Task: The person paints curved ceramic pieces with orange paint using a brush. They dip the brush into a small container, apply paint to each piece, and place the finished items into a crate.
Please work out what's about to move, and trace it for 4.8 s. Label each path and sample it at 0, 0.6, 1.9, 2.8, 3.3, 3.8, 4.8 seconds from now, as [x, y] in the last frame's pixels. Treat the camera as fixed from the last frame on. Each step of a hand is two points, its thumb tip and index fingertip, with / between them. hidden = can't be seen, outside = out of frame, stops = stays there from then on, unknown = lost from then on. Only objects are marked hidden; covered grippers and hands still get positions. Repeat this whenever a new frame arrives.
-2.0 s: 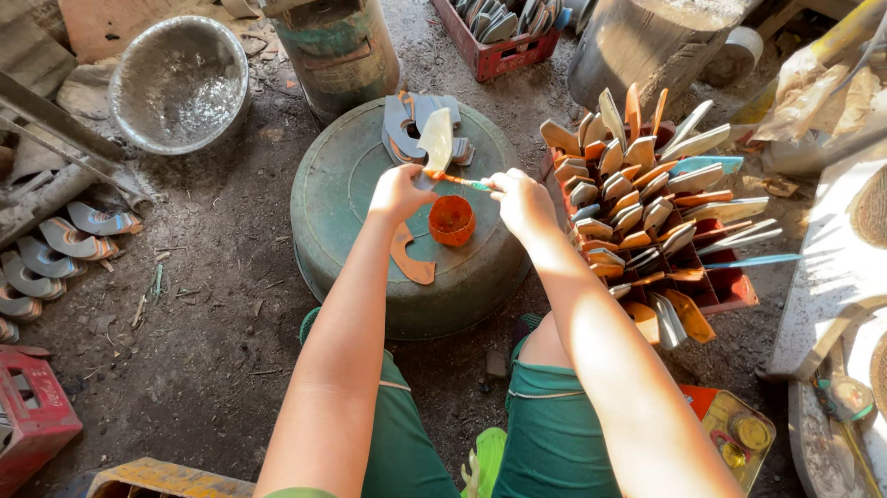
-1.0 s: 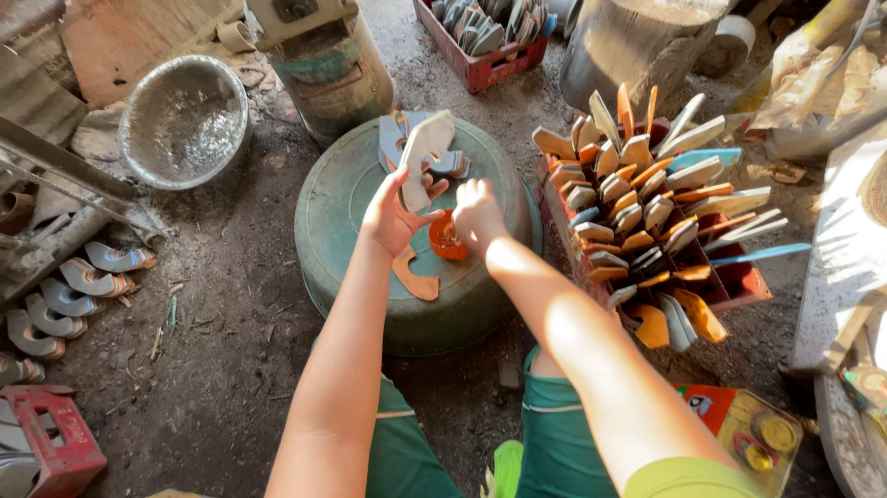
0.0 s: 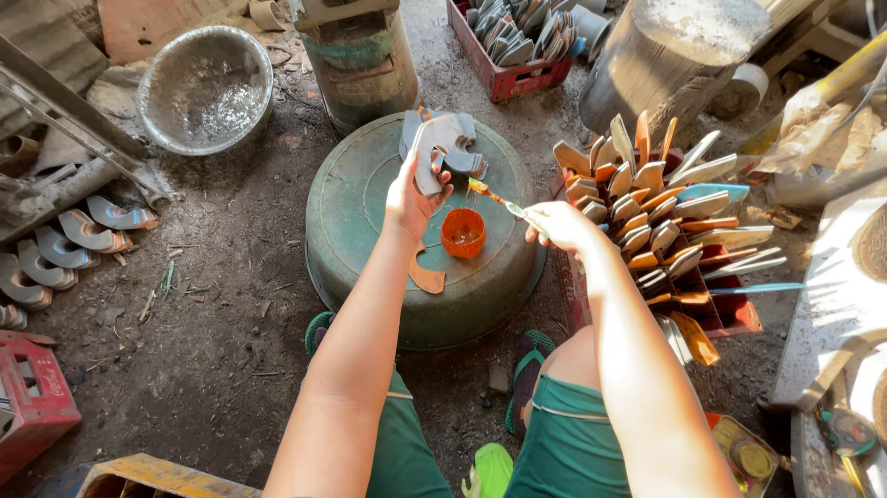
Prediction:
stacked pair of gray curved pieces: [430, 148] [429, 144] [428, 141] [429, 141] [442, 132] [441, 134] [440, 127]
orange-stained green toothbrush: [510, 208] [518, 186] [512, 182] [514, 171] [509, 154] [505, 148] [494, 145]
left hand: [411, 152]/[434, 152] [412, 148]/[435, 148] [409, 151]/[431, 149] [412, 152]/[434, 149] [419, 147]/[449, 142] stops
right hand: [527, 214]/[518, 219] [539, 200]/[536, 192] [533, 191]/[530, 182] [534, 188]/[531, 173] [523, 179]/[517, 168] [520, 169]/[523, 152] [514, 168]/[518, 155]

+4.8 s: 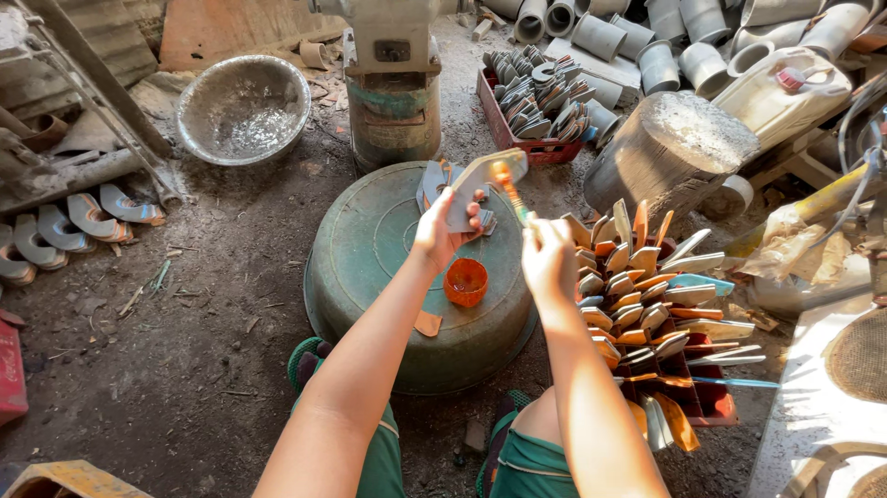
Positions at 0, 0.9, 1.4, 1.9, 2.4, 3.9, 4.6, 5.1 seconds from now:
orange-stained green toothbrush: [518, 205] [522, 204] [491, 213] [538, 205] [554, 200] [530, 202] [514, 202] [522, 194]
left hand: [450, 189]/[479, 195] [447, 185]/[477, 195] [438, 181]/[470, 196] [428, 179]/[463, 192] [432, 179]/[463, 191] [429, 189]/[462, 197] [440, 188]/[462, 186] [432, 189]/[459, 192]
right hand: [534, 228]/[539, 217] [527, 229]/[532, 218] [509, 235]/[510, 226] [542, 226]/[548, 215] [556, 224]/[561, 210] [540, 218]/[541, 216] [523, 221]/[531, 213] [513, 218]/[521, 207]

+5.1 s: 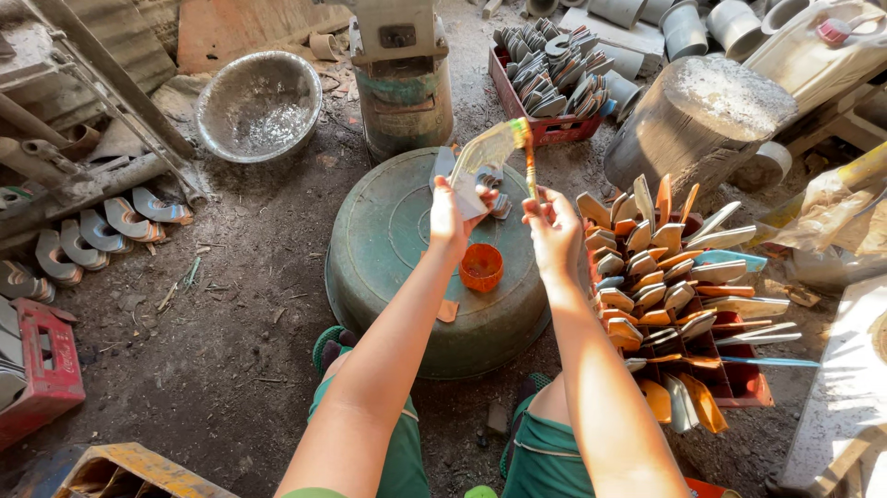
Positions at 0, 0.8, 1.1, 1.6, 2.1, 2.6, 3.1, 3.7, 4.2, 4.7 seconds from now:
stacked pair of gray curved pieces: [477, 156] [516, 193] [513, 225] [496, 220] [474, 215] [467, 212] [500, 215] [505, 228] [500, 214] [490, 217]
orange-stained green toothbrush: [532, 177] [588, 182] [575, 191] [566, 194] [552, 236] [540, 270] [536, 253] [541, 257] [551, 261] [545, 232]
left hand: [441, 177]/[469, 178] [488, 213]/[456, 167] [482, 237]/[509, 198] [473, 248]/[476, 231] [455, 229]/[455, 227] [450, 232]/[453, 227] [481, 232]/[480, 234] [487, 232]/[487, 232] [481, 226]/[481, 226] [468, 227]/[471, 226]
right hand: [524, 203]/[532, 190] [567, 209]/[578, 195] [563, 221]/[572, 205] [566, 216]/[566, 210] [492, 266]/[495, 262] [546, 264]/[541, 276] [546, 262]/[553, 258] [549, 262]/[556, 260] [552, 274]/[546, 272] [556, 245]/[551, 243]

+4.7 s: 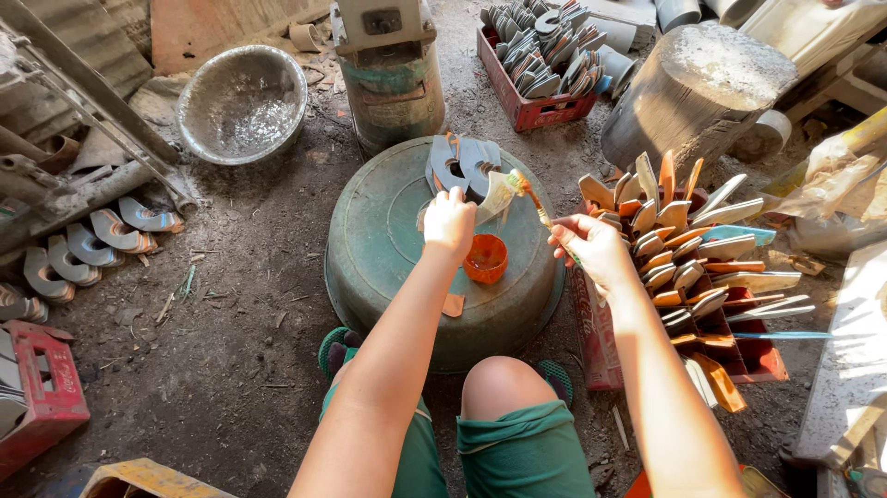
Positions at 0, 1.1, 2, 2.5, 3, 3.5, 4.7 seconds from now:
orange-stained green toothbrush: [545, 219] [531, 242] [550, 211] [557, 212] [567, 224] [543, 233] [533, 218]
right hand: [557, 231]/[551, 230] [545, 242]/[535, 250] [554, 224]/[561, 219] [564, 225]/[571, 218] [574, 235]/[578, 225] [551, 241]/[554, 232] [539, 230]/[543, 221]

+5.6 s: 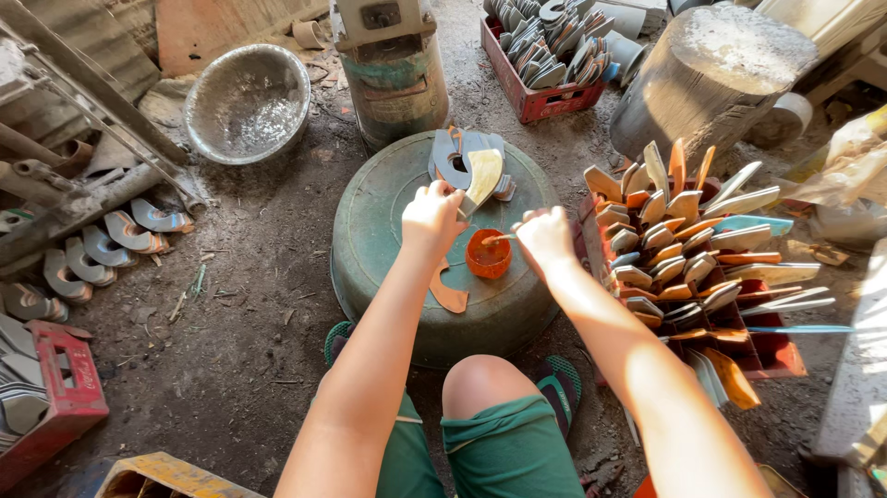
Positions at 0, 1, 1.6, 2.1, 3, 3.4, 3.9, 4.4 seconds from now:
stacked pair of gray curved pieces: [477, 187] [472, 216] [482, 216] [479, 215] [483, 202] stops
orange-stained green toothbrush: [510, 237] [563, 227] [547, 215] [519, 218] [556, 204] [554, 212] [562, 197] [545, 198]
left hand: [464, 227]/[461, 198] [457, 199]/[483, 212] [472, 200]/[497, 214] [473, 195]/[496, 211] [470, 192]/[495, 202] [469, 191]/[493, 200] [470, 193]/[495, 206] [468, 190]/[506, 204]
right hand: [526, 230]/[525, 235] [577, 239]/[572, 238] [548, 229]/[557, 223] [535, 231]/[541, 222] [556, 220]/[565, 211] [559, 223]/[570, 212] [565, 210]/[574, 200] [557, 215]/[562, 198]

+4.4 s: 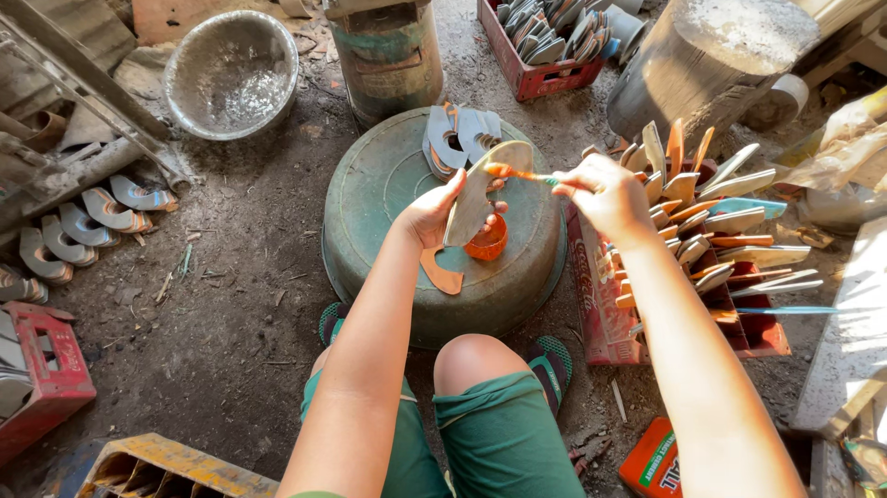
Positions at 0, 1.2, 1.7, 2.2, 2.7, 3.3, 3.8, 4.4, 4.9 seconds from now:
stacked pair of gray curved pieces: [475, 188] [473, 189] [461, 187] [459, 178] [473, 179] [533, 201] [633, 255] [754, 398] [790, 418]
orange-stained green toothbrush: [542, 178] [559, 185] [539, 183] hidden hidden hidden [499, 237] stops
left hand: [463, 170]/[501, 185] [459, 168]/[497, 187] [451, 166]/[483, 179] [442, 166]/[475, 174] [459, 188]/[489, 177] [502, 193]/[561, 197] [588, 255]/[656, 272] [766, 435]/[757, 417] [830, 439]/[812, 426]
right hand: [552, 196]/[558, 180] [573, 195]/[575, 181] [546, 193]/[551, 182] [497, 242]/[496, 241] [483, 240]/[488, 239] [574, 273]/[569, 266] [633, 340]/[621, 317] [736, 441]/[730, 431] [787, 463]/[774, 453]

